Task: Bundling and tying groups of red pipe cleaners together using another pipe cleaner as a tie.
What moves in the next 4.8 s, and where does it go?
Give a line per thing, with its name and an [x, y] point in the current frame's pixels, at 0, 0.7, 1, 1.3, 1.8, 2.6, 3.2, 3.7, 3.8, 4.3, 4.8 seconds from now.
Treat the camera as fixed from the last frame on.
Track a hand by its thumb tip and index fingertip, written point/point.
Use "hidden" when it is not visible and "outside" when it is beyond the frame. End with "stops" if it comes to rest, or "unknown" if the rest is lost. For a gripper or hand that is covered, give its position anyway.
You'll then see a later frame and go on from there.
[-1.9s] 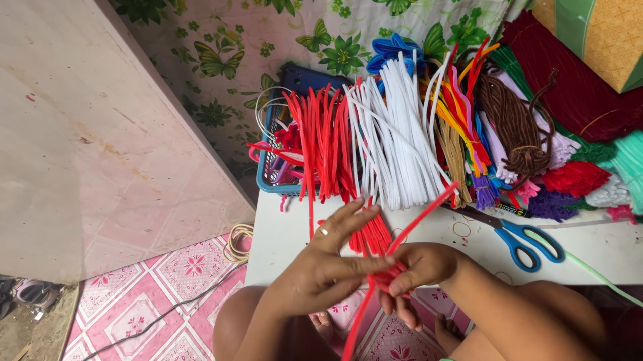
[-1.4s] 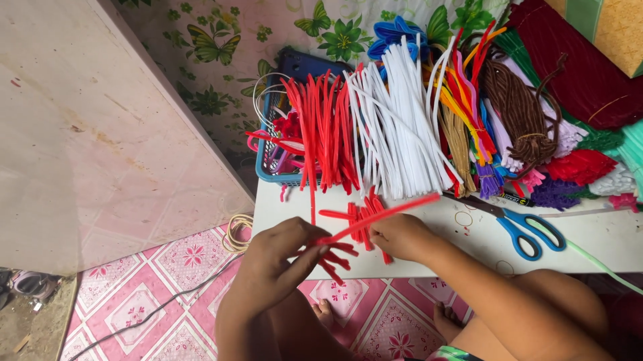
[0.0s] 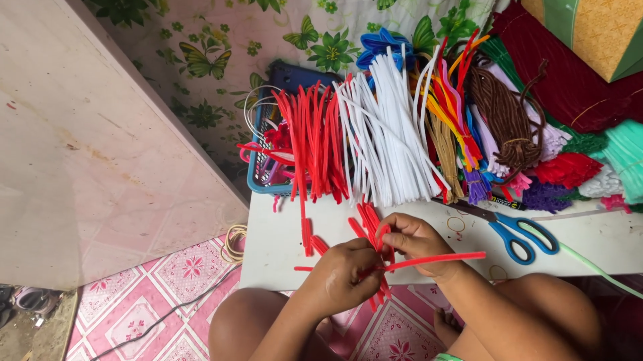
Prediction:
left hand: [374, 274]/[374, 277] [381, 264]/[380, 270] [380, 264]/[372, 275] [378, 259]/[379, 267] [382, 264]/[382, 263] [376, 258]/[375, 263] [378, 262]/[377, 263] [372, 256]/[371, 260] [371, 260]/[372, 258] [373, 253]/[372, 255] [376, 252]/[375, 255]
right hand: [384, 236]/[380, 237] [387, 248]/[380, 247] [390, 256]/[382, 251] [392, 257]/[381, 253] [389, 253]/[384, 256] [385, 251]/[391, 254] [389, 252]/[400, 256] [386, 247]/[381, 247] [386, 250]/[384, 252] [384, 248]/[381, 250] [387, 248]/[389, 256]

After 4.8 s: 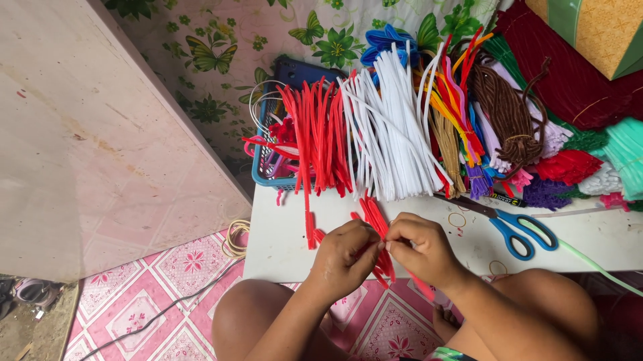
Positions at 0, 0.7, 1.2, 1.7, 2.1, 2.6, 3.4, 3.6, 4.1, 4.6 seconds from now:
red pipe cleaner bundle: [383, 256] [380, 253] [386, 250] [391, 245] [389, 233] [384, 236] [383, 231] [382, 229] [387, 232] [388, 233]
left hand: [379, 245]/[377, 247] [370, 251]/[369, 252] [377, 247]/[377, 253] [389, 247]/[376, 254] [382, 236]/[378, 249] [381, 238]/[376, 245] [377, 231]/[374, 234] [379, 228]/[372, 235] [384, 232]/[375, 242] [376, 233]/[367, 244]
right hand: [389, 242]/[391, 249] [380, 247]/[378, 242] [385, 237]/[386, 238] [390, 234]/[387, 232] [393, 232]/[384, 212] [392, 241]/[385, 237] [379, 237]/[381, 248] [378, 232]/[382, 250] [377, 240]/[380, 252] [373, 248]/[377, 256]

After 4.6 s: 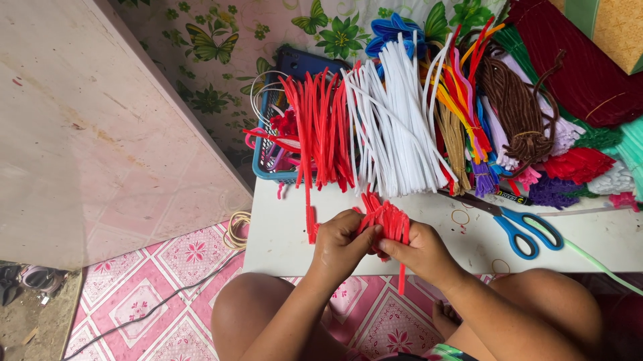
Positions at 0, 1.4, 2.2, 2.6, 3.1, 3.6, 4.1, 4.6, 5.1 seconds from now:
red pipe cleaner bundle: [389, 229] [401, 238] [383, 248] [378, 246] [382, 246] [386, 246] [375, 276] [370, 274] [369, 272]
left hand: [377, 229]/[368, 240] [393, 242]/[385, 243] [403, 250]/[419, 251] [387, 249]/[404, 230] [375, 253]/[372, 240] [393, 255]/[391, 262] [401, 272]/[409, 279] [393, 263]/[394, 271] [383, 256]/[382, 266]
right hand: [373, 244]/[377, 252] [376, 268]/[373, 267] [373, 282]/[374, 296] [370, 273]/[373, 293] [398, 243]/[407, 239] [395, 250]/[386, 234] [385, 260]/[374, 251] [377, 260]/[384, 253] [379, 254]/[388, 250]

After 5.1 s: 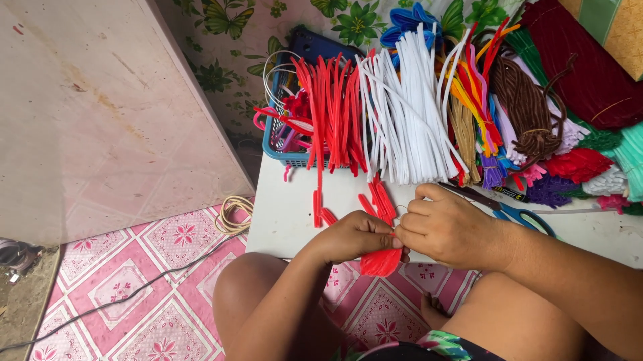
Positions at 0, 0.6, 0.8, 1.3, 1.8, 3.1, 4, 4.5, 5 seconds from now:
red pipe cleaner bundle: [382, 257] [388, 247] [388, 247] [393, 256] [387, 225] [383, 248] [399, 242] [385, 190] [399, 210]
left hand: [394, 242]/[393, 252] [409, 231]/[407, 241] [410, 230]/[408, 240] [401, 241]/[387, 254] [396, 217]/[375, 243] [392, 225]/[382, 243] [395, 248]/[378, 256] [390, 206]/[369, 170] [403, 224]/[390, 230]
right hand: [397, 237]/[404, 235] [413, 223]/[410, 220] [425, 212]/[417, 210] [393, 225]/[396, 228] [406, 222]/[413, 223] [392, 214]/[411, 220] [404, 244]/[414, 241] [401, 209]/[395, 218] [401, 209]/[401, 214]

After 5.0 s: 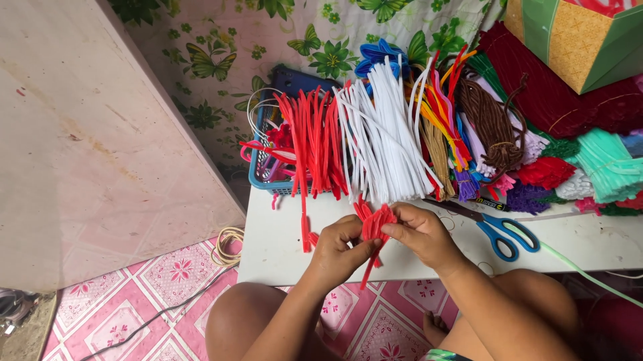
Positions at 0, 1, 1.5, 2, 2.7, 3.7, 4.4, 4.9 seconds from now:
red pipe cleaner bundle: [377, 228] [378, 241] [381, 247] [382, 246] [392, 246] [379, 220] [380, 222] [385, 227]
left hand: [382, 241]/[371, 248] [380, 241]/[373, 246] [372, 244]/[371, 250] [370, 245]/[368, 250] [382, 252]/[378, 256] [388, 236]/[387, 233] [387, 234]/[387, 236] [387, 235]/[384, 246]
right hand: [378, 227]/[378, 231] [387, 231]/[394, 242] [383, 234]/[387, 242] [382, 231]/[387, 241] [389, 226]/[392, 239] [387, 229]/[386, 226] [389, 220]/[387, 226] [383, 221]/[384, 222]

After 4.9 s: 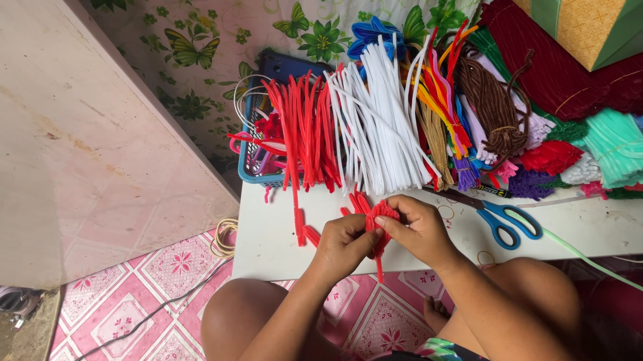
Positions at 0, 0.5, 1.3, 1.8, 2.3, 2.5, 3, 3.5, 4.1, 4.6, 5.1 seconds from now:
red pipe cleaner bundle: [380, 223] [382, 230] [376, 236] [379, 247] [365, 216] [368, 212] [360, 204] [277, 227] [285, 231] [277, 231] [277, 231]
long red pipe cleaner: [294, 179] [294, 179] [294, 179] [294, 179] [294, 179] [294, 179] [294, 179] [294, 179] [294, 179] [294, 163] [357, 208]
left hand: [382, 231]/[379, 243] [383, 237]/[377, 252] [374, 229]/[372, 237] [378, 230]/[376, 241] [368, 222]/[364, 223] [372, 222]/[367, 225] [361, 216]/[356, 220] [273, 233]/[272, 232] [283, 232]/[287, 234] [297, 202]/[294, 211] [333, 220]/[338, 217]
right hand: [377, 216]/[378, 217] [383, 218]/[376, 213] [381, 221]/[375, 208] [379, 222]/[375, 222] [370, 231]/[372, 238] [372, 227]/[375, 235] [365, 225]/[367, 236] [386, 216]/[380, 211] [389, 229]/[380, 224] [384, 217]/[378, 214] [386, 202]/[368, 197]

